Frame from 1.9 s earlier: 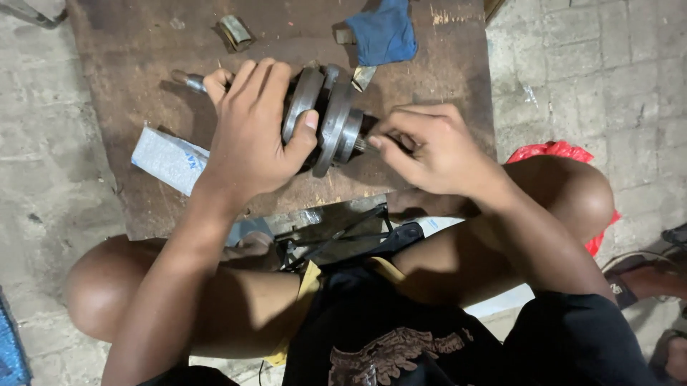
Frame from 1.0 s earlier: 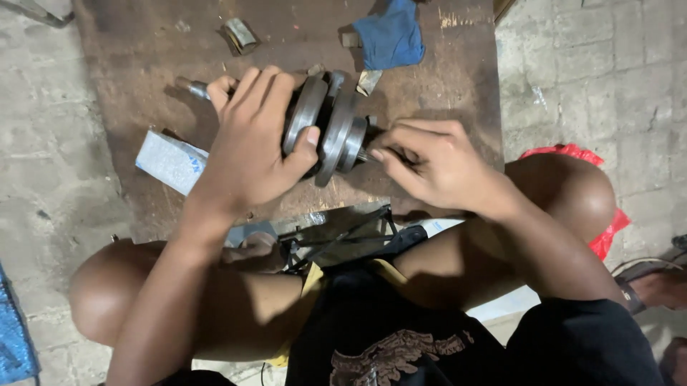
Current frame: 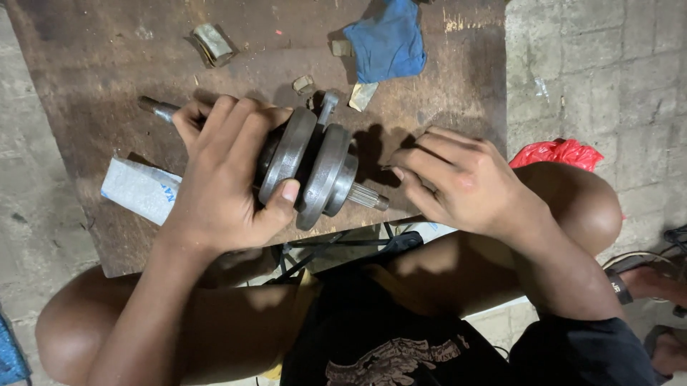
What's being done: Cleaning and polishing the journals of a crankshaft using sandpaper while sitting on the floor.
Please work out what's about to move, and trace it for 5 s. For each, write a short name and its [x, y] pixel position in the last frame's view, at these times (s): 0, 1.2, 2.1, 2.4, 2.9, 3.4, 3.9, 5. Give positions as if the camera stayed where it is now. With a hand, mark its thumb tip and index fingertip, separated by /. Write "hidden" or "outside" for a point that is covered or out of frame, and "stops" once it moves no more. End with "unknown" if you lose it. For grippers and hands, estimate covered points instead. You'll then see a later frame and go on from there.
small rolled brown sandpaper piece: [392, 167] [371, 186] [363, 188] [362, 188] [371, 184] [364, 184] [357, 184] [369, 191]
left hand: [297, 185]/[287, 127] [299, 150]/[298, 124] [299, 154]/[293, 121] [301, 154]/[292, 119] [299, 153]/[293, 120] [299, 154]/[293, 119] [297, 154]/[289, 119] [291, 158]/[287, 117]
right hand: [406, 170]/[400, 159] [381, 190]/[377, 188] [372, 192]/[378, 189] [372, 189]/[369, 181] [379, 186]/[379, 182] [369, 183]/[380, 187] [364, 183]/[365, 182] [376, 190]/[378, 187]

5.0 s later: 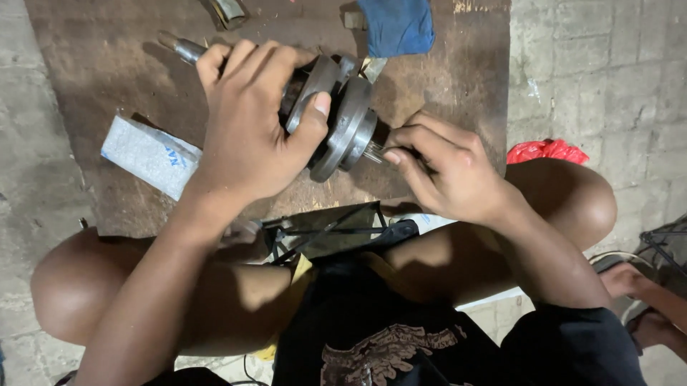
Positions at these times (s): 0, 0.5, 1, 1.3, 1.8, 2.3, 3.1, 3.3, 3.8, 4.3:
left hand: [321, 103]/[315, 67] [322, 103]/[314, 66] [322, 98]/[318, 62] [320, 104]/[315, 67] [315, 104]/[308, 67] [315, 101]/[310, 62] [329, 108]/[324, 73] [322, 102]/[318, 64] [318, 105]/[310, 63] [310, 103]/[300, 68]

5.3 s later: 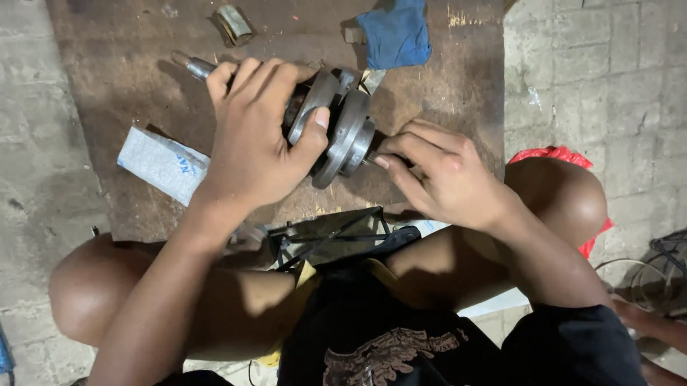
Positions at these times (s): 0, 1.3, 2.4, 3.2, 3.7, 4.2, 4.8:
small rolled brown sandpaper piece: [376, 158] [384, 109] hidden [387, 121] stops
folded beige sandpaper strip: [372, 80] [372, 80] [395, 155] [373, 155] [368, 160] [382, 164] [376, 157]
right hand: [385, 162]/[385, 154] [394, 113]/[394, 103] [394, 157]/[393, 147] [381, 155]/[381, 146] [382, 160]/[377, 152] [398, 163]/[395, 158] [384, 153]/[384, 147]

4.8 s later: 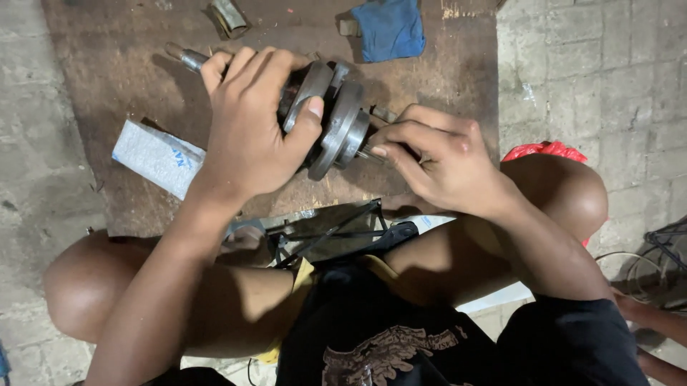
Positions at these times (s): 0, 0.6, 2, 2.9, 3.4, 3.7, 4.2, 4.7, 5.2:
folded beige sandpaper strip: [371, 148] [384, 155] [388, 155] [388, 152] [375, 150] [375, 148] [381, 150] [388, 154] [400, 148]
right hand: [381, 147]/[380, 141] [394, 155]/[395, 153] [402, 157]/[399, 147] [398, 152]/[398, 147] [386, 152]/[383, 148] [386, 150]/[384, 146] [390, 154]/[390, 150] [398, 158]/[399, 153] [411, 149]/[410, 143]

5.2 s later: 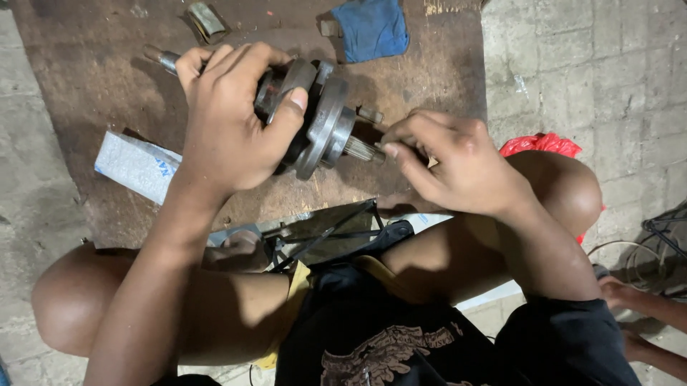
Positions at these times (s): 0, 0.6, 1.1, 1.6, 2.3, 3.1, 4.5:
folded beige sandpaper strip: [383, 147] [362, 149] [350, 148] [355, 153] [373, 137] [365, 143] [354, 140]
left hand: [299, 99]/[290, 71] [299, 105]/[294, 72] [297, 103]/[292, 72] [300, 98]/[291, 70] [303, 71]/[286, 66] [303, 71]/[286, 67] [305, 77]/[289, 72]
right hand: [395, 148]/[393, 142] [373, 152]/[373, 146] [360, 153]/[358, 145] [366, 156]/[368, 151] [384, 133]/[389, 134] [382, 141]/[386, 143] [365, 139]/[367, 140]

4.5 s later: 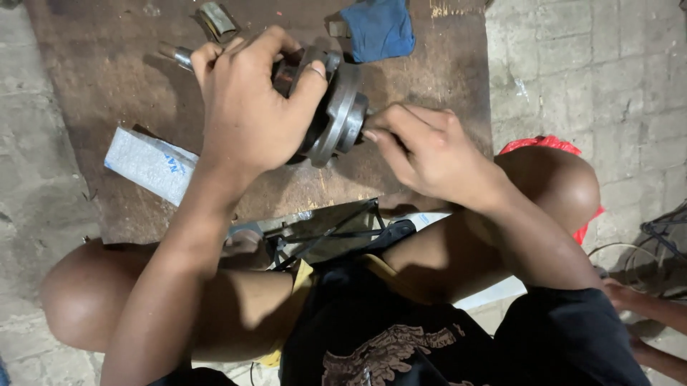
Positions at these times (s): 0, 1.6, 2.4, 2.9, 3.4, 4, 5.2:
steel crankshaft: [318, 103] [313, 103] [322, 99] [321, 90] [315, 124] stops
folded beige sandpaper strip: [366, 132] [373, 135] [376, 78] stops
yellow and grey sandpaper piece: hidden hidden hidden hidden hidden [347, 105] [347, 119]
left hand: [316, 69]/[300, 65] [313, 72]/[296, 65] [317, 87]/[302, 58] [305, 61]/[278, 25] [333, 118]/[320, 91] [353, 136]/[336, 90] [359, 130]/[342, 129]
right hand: [375, 132]/[377, 133] [384, 140]/[388, 135] outside unknown

